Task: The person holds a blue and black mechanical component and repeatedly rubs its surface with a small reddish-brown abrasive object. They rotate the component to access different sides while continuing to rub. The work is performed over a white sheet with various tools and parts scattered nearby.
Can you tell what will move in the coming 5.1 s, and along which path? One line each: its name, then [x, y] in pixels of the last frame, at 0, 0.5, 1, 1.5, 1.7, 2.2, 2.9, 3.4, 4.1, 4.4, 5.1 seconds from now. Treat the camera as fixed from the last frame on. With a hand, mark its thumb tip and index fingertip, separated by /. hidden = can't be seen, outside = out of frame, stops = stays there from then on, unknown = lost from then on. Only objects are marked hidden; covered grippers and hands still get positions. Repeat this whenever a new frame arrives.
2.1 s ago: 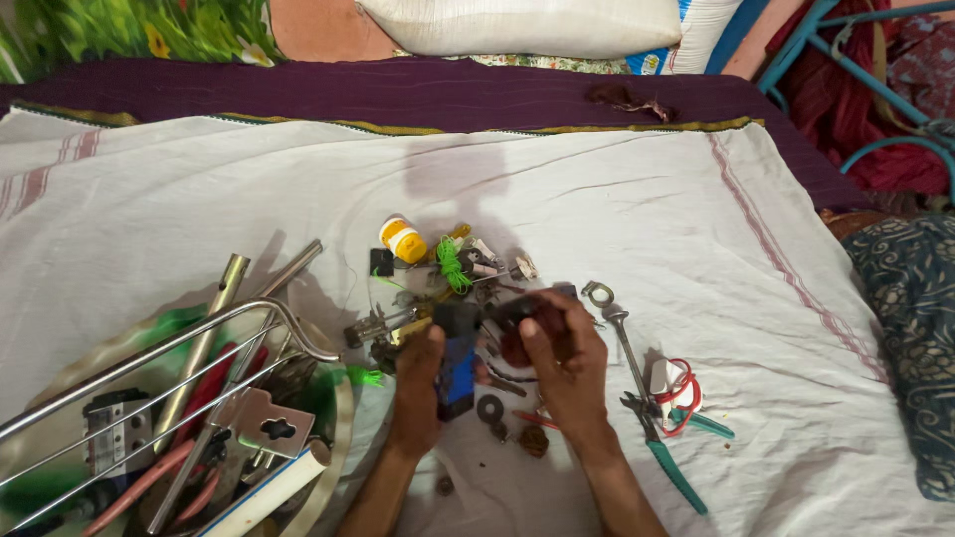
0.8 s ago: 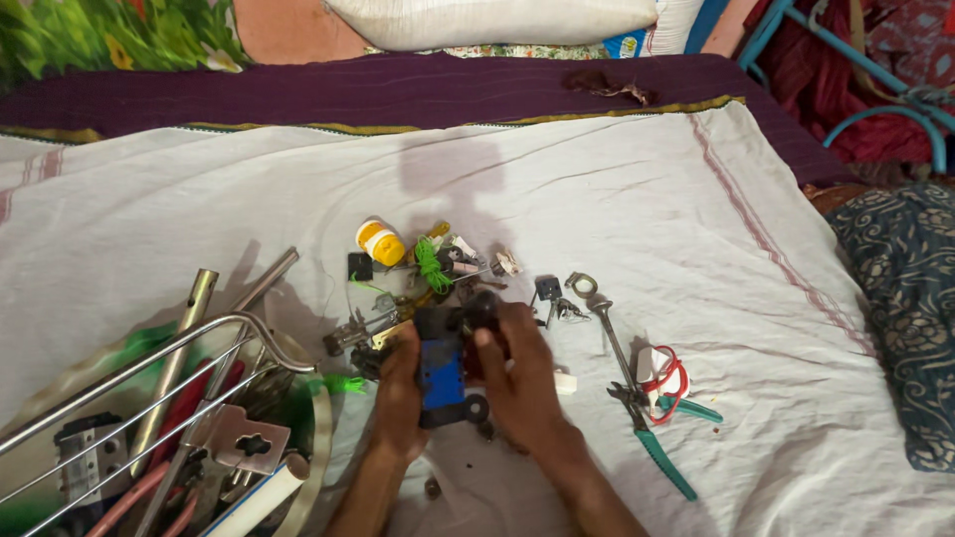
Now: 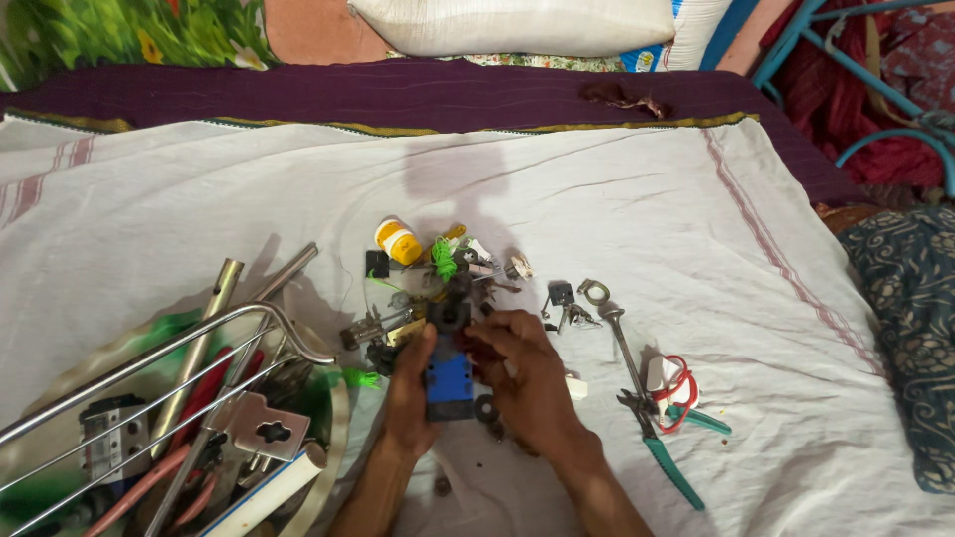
blue and black lever valve: [449, 368] [445, 367] [434, 367] [446, 375] [445, 378] [443, 377] [444, 376] [455, 370] [450, 368] [447, 361] [436, 346]
reddish-brown abrasive piece: [480, 354] [481, 347] [469, 350] [493, 362] [496, 360] [490, 379] [491, 382] [485, 367] [481, 365] [485, 370] [491, 381]
left hand: [424, 330]/[451, 331] [418, 334]/[457, 341] [408, 334]/[442, 330] [420, 335]/[457, 340] [418, 336]/[460, 341] [418, 335]/[454, 338] [408, 333]/[457, 336] [424, 332]/[461, 332] [424, 324]/[470, 320] [416, 323]/[458, 315] [405, 325]/[432, 305]
right hand: [489, 364]/[467, 332] [490, 350]/[492, 319] [464, 387]/[463, 341] [475, 368]/[473, 346] [478, 366]/[479, 344] [475, 392]/[473, 375] [479, 397]/[474, 379] [475, 374]/[475, 352] [479, 372]/[472, 354] [484, 375]/[477, 358] [487, 397]/[477, 373]

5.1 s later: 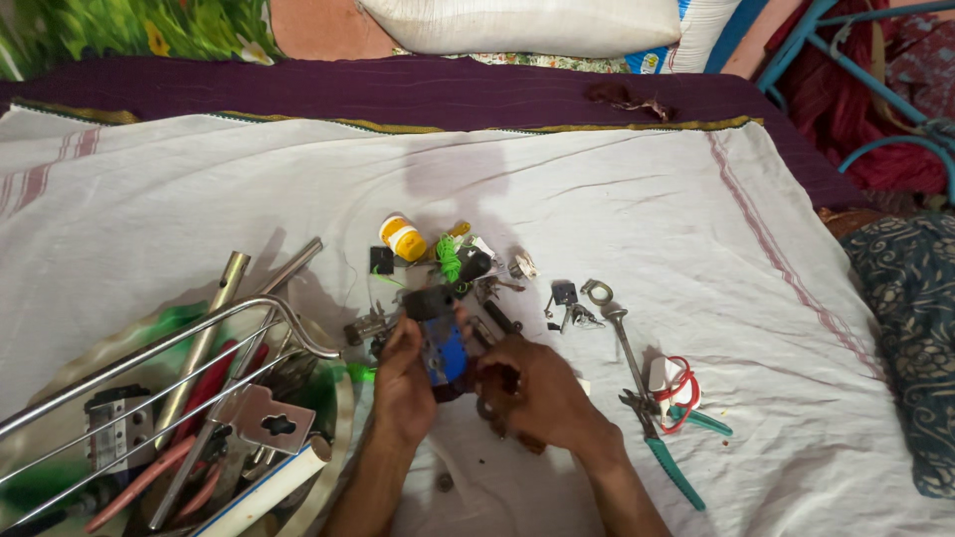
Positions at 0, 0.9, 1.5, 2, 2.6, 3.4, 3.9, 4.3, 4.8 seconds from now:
blue and black lever valve: [440, 343] [451, 340] [464, 341] [455, 341] [448, 342] [457, 353] [465, 361] [469, 363] [461, 360]
reddish-brown abrasive piece: [495, 379] [477, 392] [500, 367] [503, 357] [496, 356] [503, 353] [515, 350] [523, 342] [501, 355]
left hand: [410, 323]/[436, 303] [434, 326]/[448, 307] [451, 338]/[443, 291] [456, 341]/[442, 303] [438, 325]/[436, 298] [450, 336]/[453, 312] [461, 341]/[466, 310] [463, 347]/[471, 317] [451, 337]/[463, 318]
right hand: [491, 395]/[481, 370] [467, 401]/[459, 387] [490, 377]/[486, 359] [483, 369]/[483, 355] [474, 362]/[478, 347] [482, 357]/[487, 345] [489, 349]/[492, 338] [498, 337]/[507, 327] [478, 357]/[481, 345]

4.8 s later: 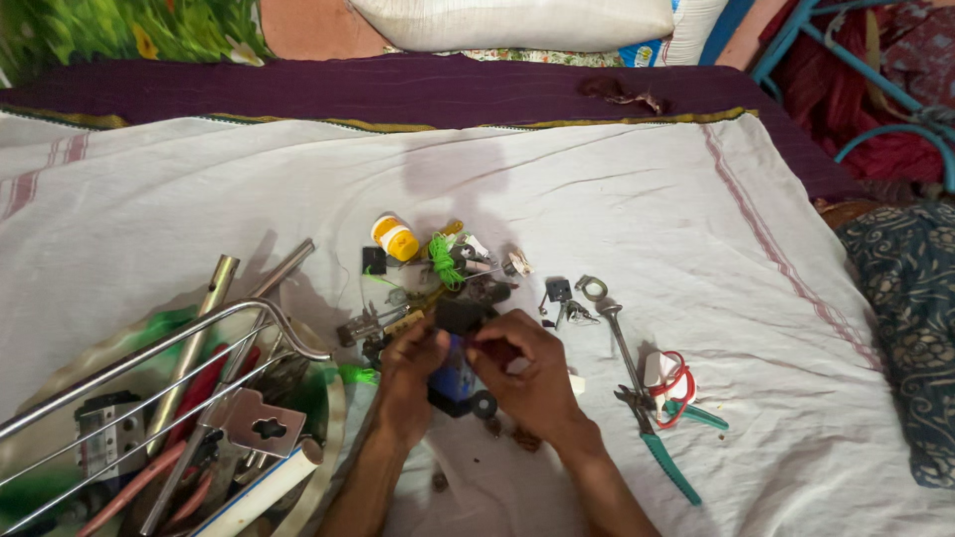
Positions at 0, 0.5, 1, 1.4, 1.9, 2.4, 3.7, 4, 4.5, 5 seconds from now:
blue and black lever valve: [455, 359] [454, 356] [455, 357] [454, 357] [451, 356] [450, 353] [452, 353] [461, 360] [484, 356] [471, 348]
reddish-brown abrasive piece: [495, 354] [493, 362] [500, 352] [497, 357] [491, 369] [490, 375] [497, 363] [504, 360] [526, 338] [516, 337]
left hand: [445, 336]/[457, 317] [443, 334]/[454, 316] [446, 335]/[456, 312] [441, 332]/[454, 313] [440, 330]/[449, 312] [435, 330]/[446, 313] [441, 328]/[452, 314] [452, 338]/[456, 316] [463, 357]/[457, 320] [462, 354]/[446, 328]
right hand: [472, 356]/[475, 343] [473, 372]/[472, 358] [475, 357]/[478, 341] [472, 360]/[474, 348] [471, 379]/[470, 366] [470, 386]/[470, 375] [476, 373]/[475, 358] [477, 367]/[478, 356] [503, 328]/[509, 319] [491, 332]/[495, 318]

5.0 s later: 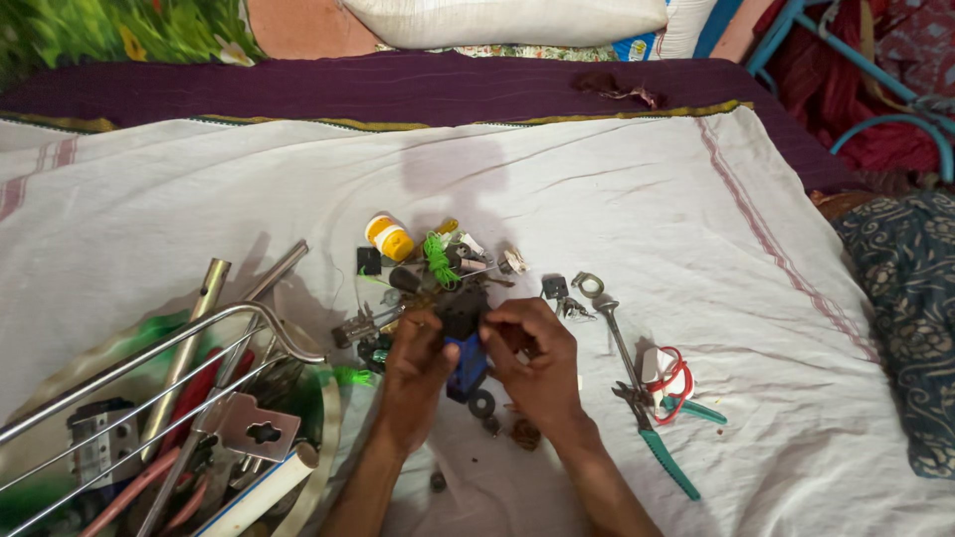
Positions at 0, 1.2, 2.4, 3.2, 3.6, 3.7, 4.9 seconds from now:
reddish-brown abrasive piece: [509, 336] [501, 336] [486, 354] [486, 359] [485, 363] [482, 368] [502, 336]
left hand: [456, 353]/[439, 328] [452, 353]/[448, 296] [444, 340]/[449, 298] [435, 335]/[435, 295] [433, 335]/[435, 296] [432, 335]/[434, 296] [450, 344]/[465, 309]
right hand: [483, 331]/[488, 317] [483, 334]/[487, 313] [466, 358]/[469, 338] [464, 364]/[466, 347] [463, 368]/[468, 354] [460, 376]/[466, 359] [488, 339]/[486, 319]

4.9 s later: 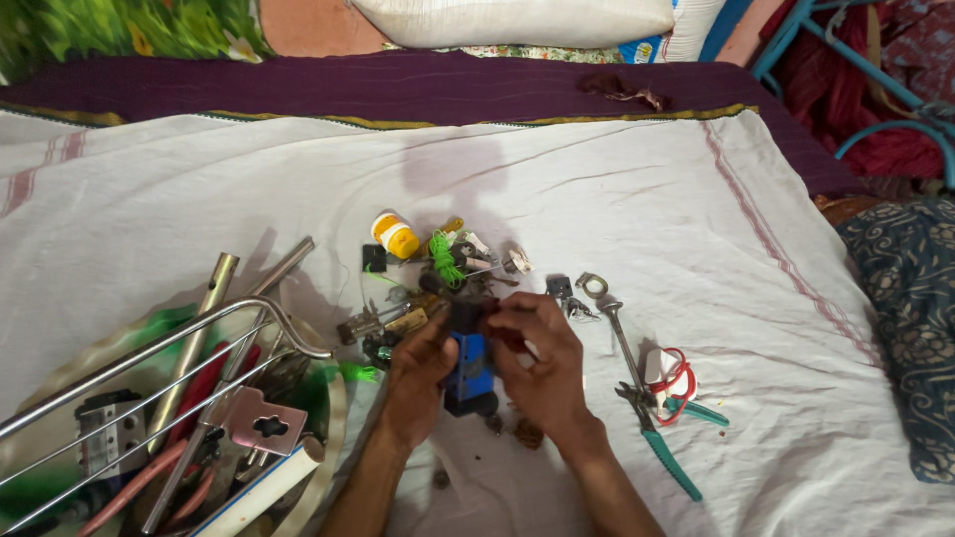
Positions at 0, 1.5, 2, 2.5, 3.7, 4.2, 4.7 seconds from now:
blue and black lever valve: [470, 358] [453, 349] [464, 359] [465, 354] [461, 353] [460, 360] [450, 353]
reddish-brown abrasive piece: [507, 334] [476, 366] [501, 346] [502, 346] [495, 361] [498, 352] [495, 351]
left hand: [455, 341]/[470, 307] [440, 334]/[454, 305] [453, 337]/[462, 304] [450, 337]/[464, 307] [440, 333]/[461, 306] [455, 341]/[463, 304] [451, 342]/[444, 283]
right hand: [493, 337]/[491, 316] [460, 376]/[463, 357] [478, 343]/[489, 327] [480, 343]/[488, 326] [471, 366]/[477, 349] [471, 349]/[475, 329] [469, 347]/[476, 332]

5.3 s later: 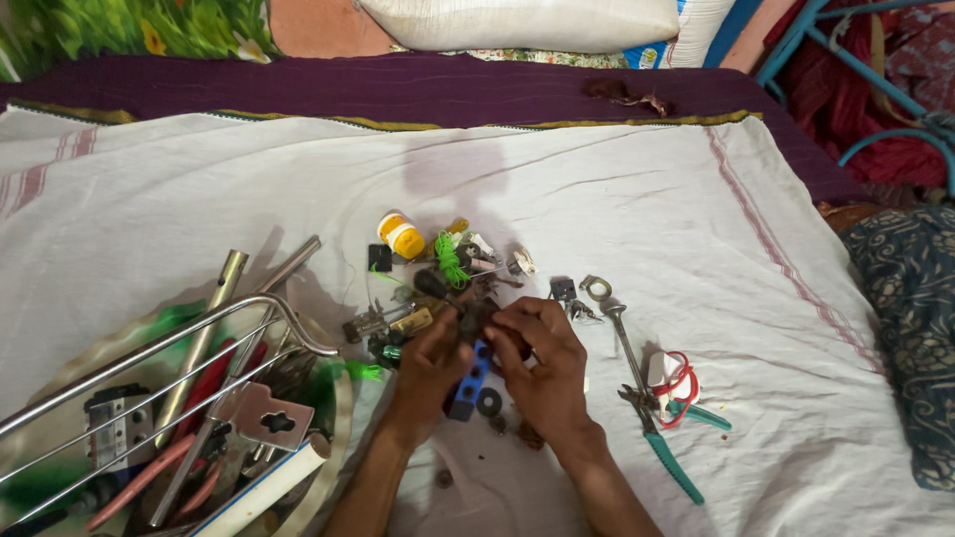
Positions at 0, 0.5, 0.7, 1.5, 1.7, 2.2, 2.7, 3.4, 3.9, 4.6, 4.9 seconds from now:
blue and black lever valve: [472, 365] [458, 370] [463, 368] [460, 368] [452, 362] [456, 362] [455, 363] [455, 363] [452, 358] [454, 362] [458, 366]
reddish-brown abrasive piece: [510, 340] [493, 341] [504, 331] [500, 355] [490, 384] [497, 380] [500, 367] [503, 360] [492, 394] [497, 388] [500, 358]
left hand: [478, 344]/[474, 304] [457, 338]/[457, 302] [461, 339]/[462, 299] [457, 337]/[457, 297] [448, 334]/[449, 296] [451, 335]/[456, 300] [452, 332]/[452, 291] [454, 333]/[455, 298] [447, 330]/[452, 298] [451, 340]/[451, 301] [456, 336]/[455, 301]
right hand: [491, 330]/[494, 313] [481, 353]/[481, 320] [495, 339]/[500, 312] [484, 351]/[481, 332] [466, 394]/[462, 378] [473, 391]/[471, 374] [480, 371]/[481, 358] [485, 361]/[480, 344] [471, 403]/[462, 389] [477, 407]/[471, 398] [475, 361]/[471, 347]

